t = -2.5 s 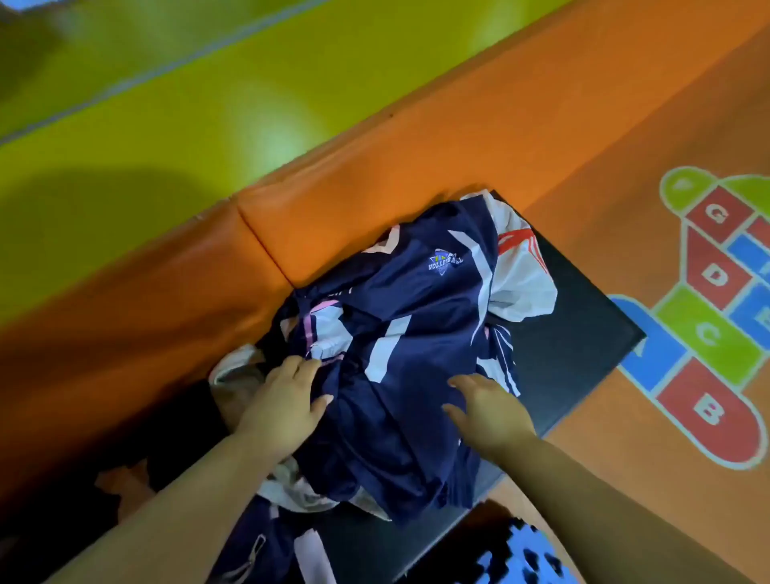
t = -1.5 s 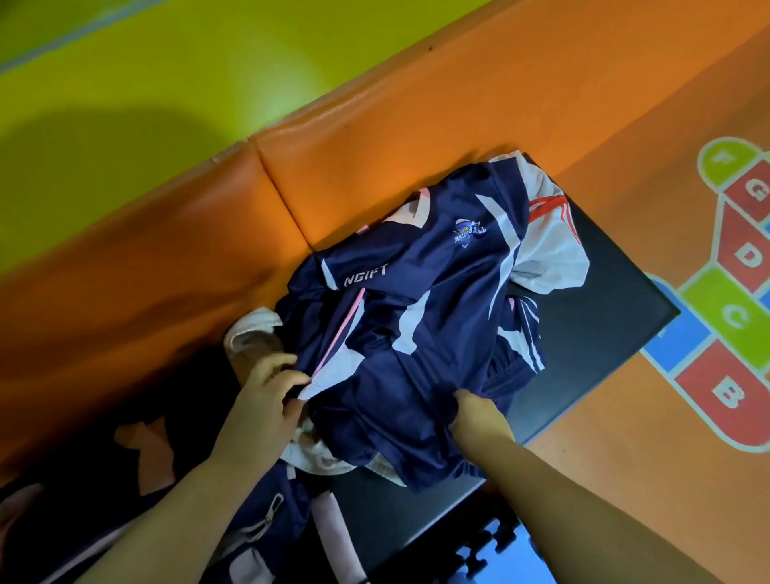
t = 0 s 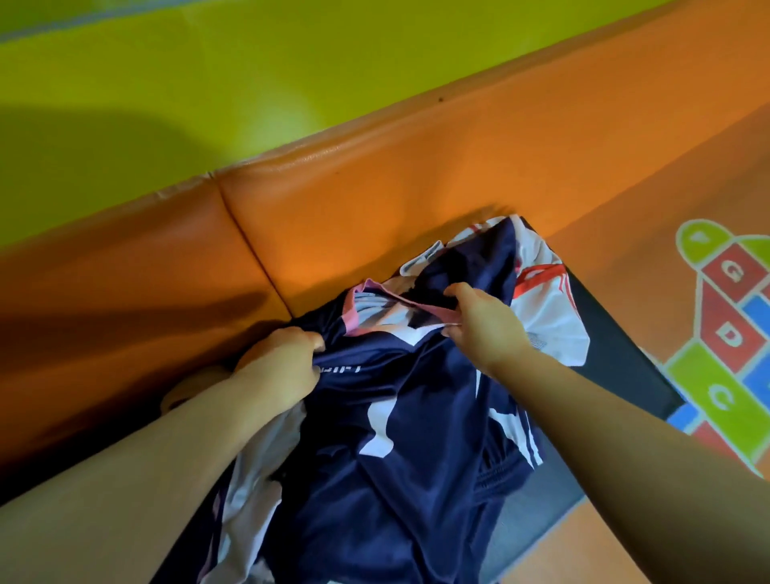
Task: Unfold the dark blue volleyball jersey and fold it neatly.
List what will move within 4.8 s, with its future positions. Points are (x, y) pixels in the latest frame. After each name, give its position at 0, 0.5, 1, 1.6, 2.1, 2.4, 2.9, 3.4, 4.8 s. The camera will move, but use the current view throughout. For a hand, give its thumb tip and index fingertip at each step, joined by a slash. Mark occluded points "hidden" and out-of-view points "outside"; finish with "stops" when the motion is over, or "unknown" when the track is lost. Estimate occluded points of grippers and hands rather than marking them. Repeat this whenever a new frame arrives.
dark blue volleyball jersey with pink collar: (391, 427) (388, 542) outside hidden hidden hidden hidden hidden hidden
left hand: (318, 361)/(323, 346) (261, 480)/(253, 498) outside/(84, 571) unknown
right hand: (448, 324)/(447, 292) (491, 429)/(558, 465) unknown

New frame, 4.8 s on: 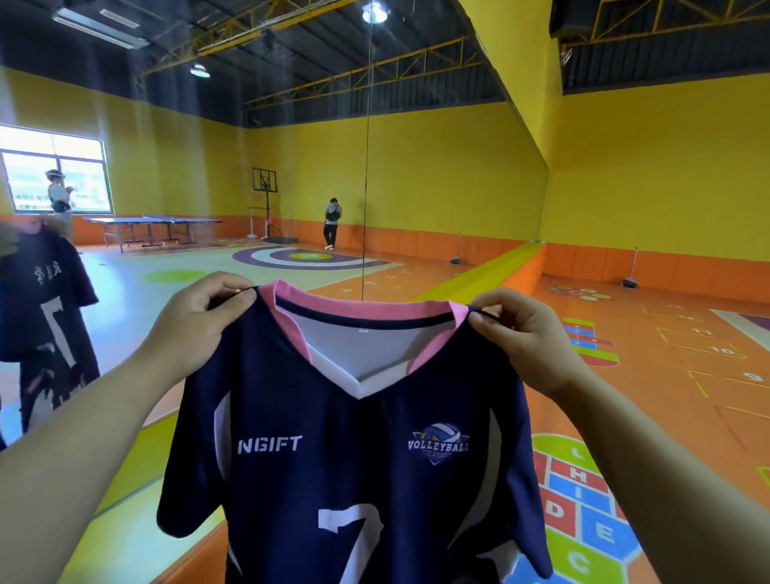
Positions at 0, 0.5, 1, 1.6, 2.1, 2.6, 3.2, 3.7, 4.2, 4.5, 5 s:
dark blue volleyball jersey with pink collar: (359, 482) (366, 479) (369, 471) (376, 504) (354, 498) (352, 481) (371, 499) (368, 485) (400, 465) (427, 388) (410, 483)
left hand: (252, 291)/(266, 290) (291, 277)/(302, 271) (375, 326)/(382, 321) (366, 389)/(372, 375) (348, 370)/(367, 363) (302, 343)/(317, 335) (329, 379)/(326, 356) (322, 348)/(323, 333) (363, 361)/(364, 352) (386, 311)/(383, 303) unknown
right hand: (468, 316)/(466, 316) (450, 299)/(444, 289) (378, 341)/(378, 339) (367, 391)/(383, 398) (363, 440)/(392, 449) (394, 427)/(404, 435) (426, 412)/(433, 418) (461, 460)/(461, 449) (481, 402)/(475, 402) (506, 345)/(495, 345) (476, 495)/(467, 495)

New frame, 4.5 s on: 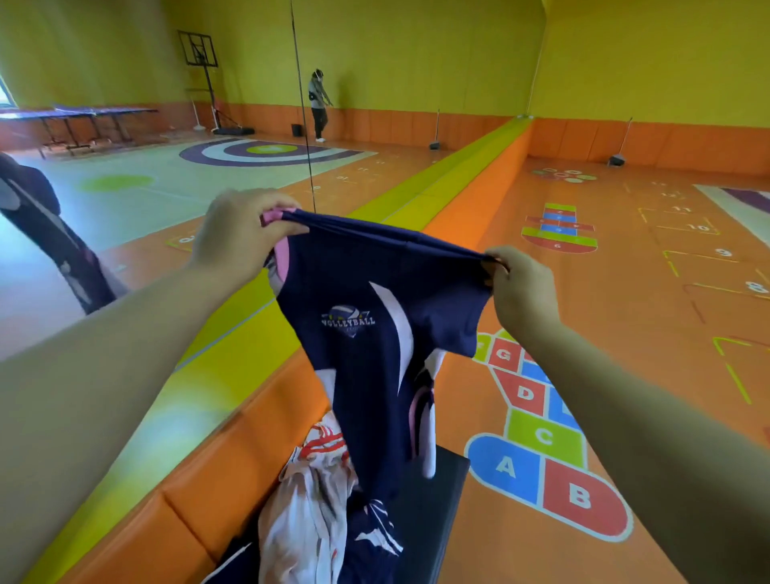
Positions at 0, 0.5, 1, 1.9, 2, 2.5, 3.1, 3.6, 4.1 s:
dark blue volleyball jersey with pink collar: (375, 337) (365, 444) (327, 572) outside outside outside outside outside (360, 538)
right hand: (491, 266)/(474, 266) (445, 453)/(434, 452) outside outside outside outside outside outside (386, 509)/(378, 502)

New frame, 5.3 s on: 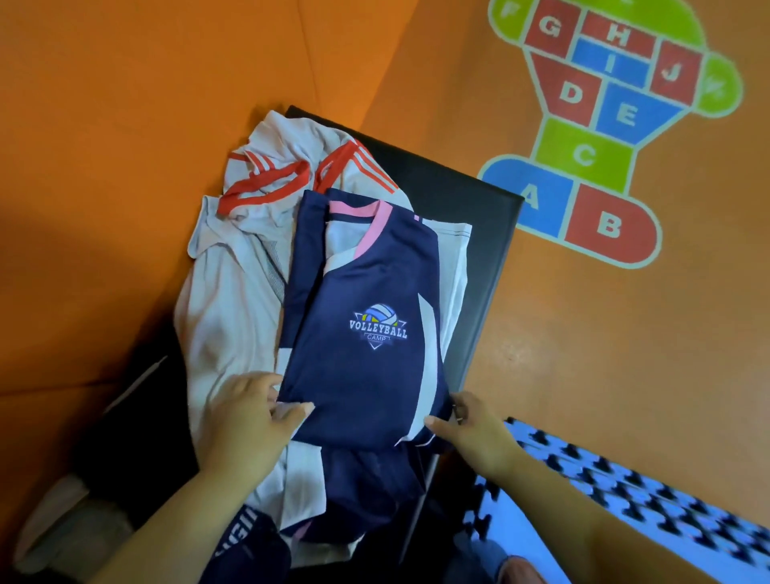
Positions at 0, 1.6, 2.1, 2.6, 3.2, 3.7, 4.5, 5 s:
dark blue volleyball jersey with pink collar: (367, 331) (437, 529) outside outside (414, 497) (436, 178) (399, 294) (399, 291)
left hand: (314, 408)/(284, 386) (116, 551)/(126, 544) unknown
right hand: (422, 419)/(432, 411) (661, 556)/(668, 446) outside unknown

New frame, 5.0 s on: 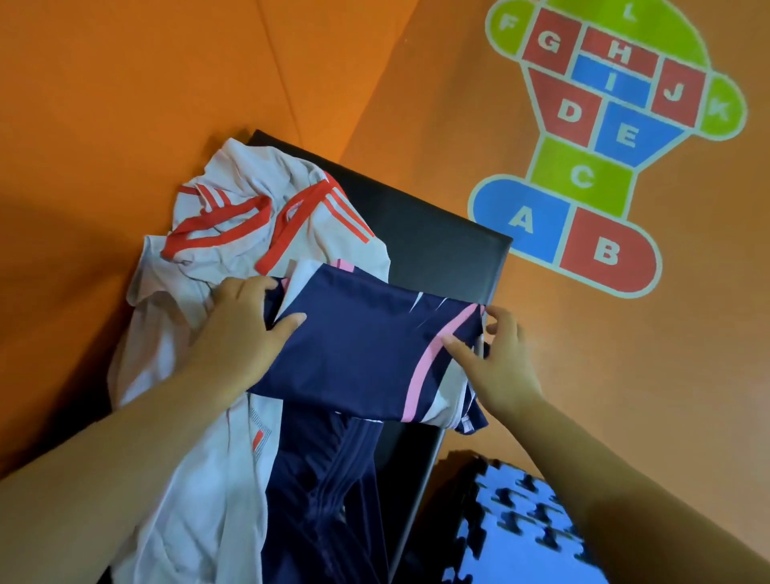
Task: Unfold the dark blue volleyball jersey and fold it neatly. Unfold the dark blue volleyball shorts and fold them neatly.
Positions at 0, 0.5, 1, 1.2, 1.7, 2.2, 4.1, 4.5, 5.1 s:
dark blue volleyball jersey with pink collar: (367, 346) (372, 344) (403, 338) (448, 232) (428, 293) hidden hidden hidden hidden
left hand: (300, 316)/(274, 285) (308, 335)/(295, 347) (318, 314)/(297, 306) (332, 238)/(311, 216) (303, 315)/(296, 294) (343, 503)/(324, 451) unknown
right hand: (447, 337)/(482, 307) (429, 371)/(449, 361) (449, 369)/(449, 359) (480, 301)/(484, 294) (473, 331)/(497, 304) (393, 465)/(365, 409) unknown

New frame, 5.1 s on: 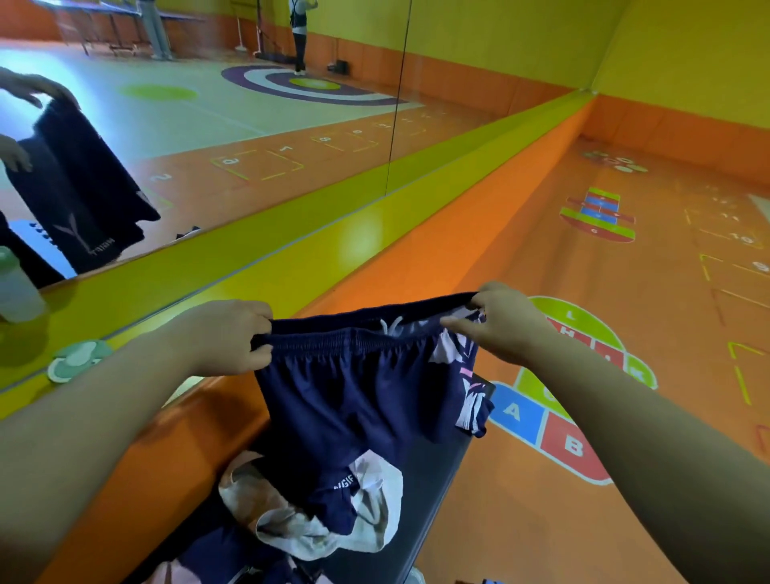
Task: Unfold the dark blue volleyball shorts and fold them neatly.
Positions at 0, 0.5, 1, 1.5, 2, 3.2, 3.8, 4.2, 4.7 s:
dark blue volleyball shorts: (367, 391) (343, 387) (325, 401) (325, 398) (345, 414) (341, 433) (366, 435) (379, 436) (446, 406)
left hand: (280, 344)/(258, 348) (268, 327)/(237, 329) (250, 347)/(222, 340) (222, 342)/(234, 332) (245, 347)/(228, 351) (333, 373)/(350, 355) unknown
right hand: (444, 316)/(474, 323) (453, 313)/(452, 310) (457, 320)/(451, 324) (434, 348)/(439, 343) (450, 341)/(466, 342) (348, 391)/(359, 345) (410, 386)/(399, 360) (443, 399)/(436, 381) (488, 380)/(482, 369)

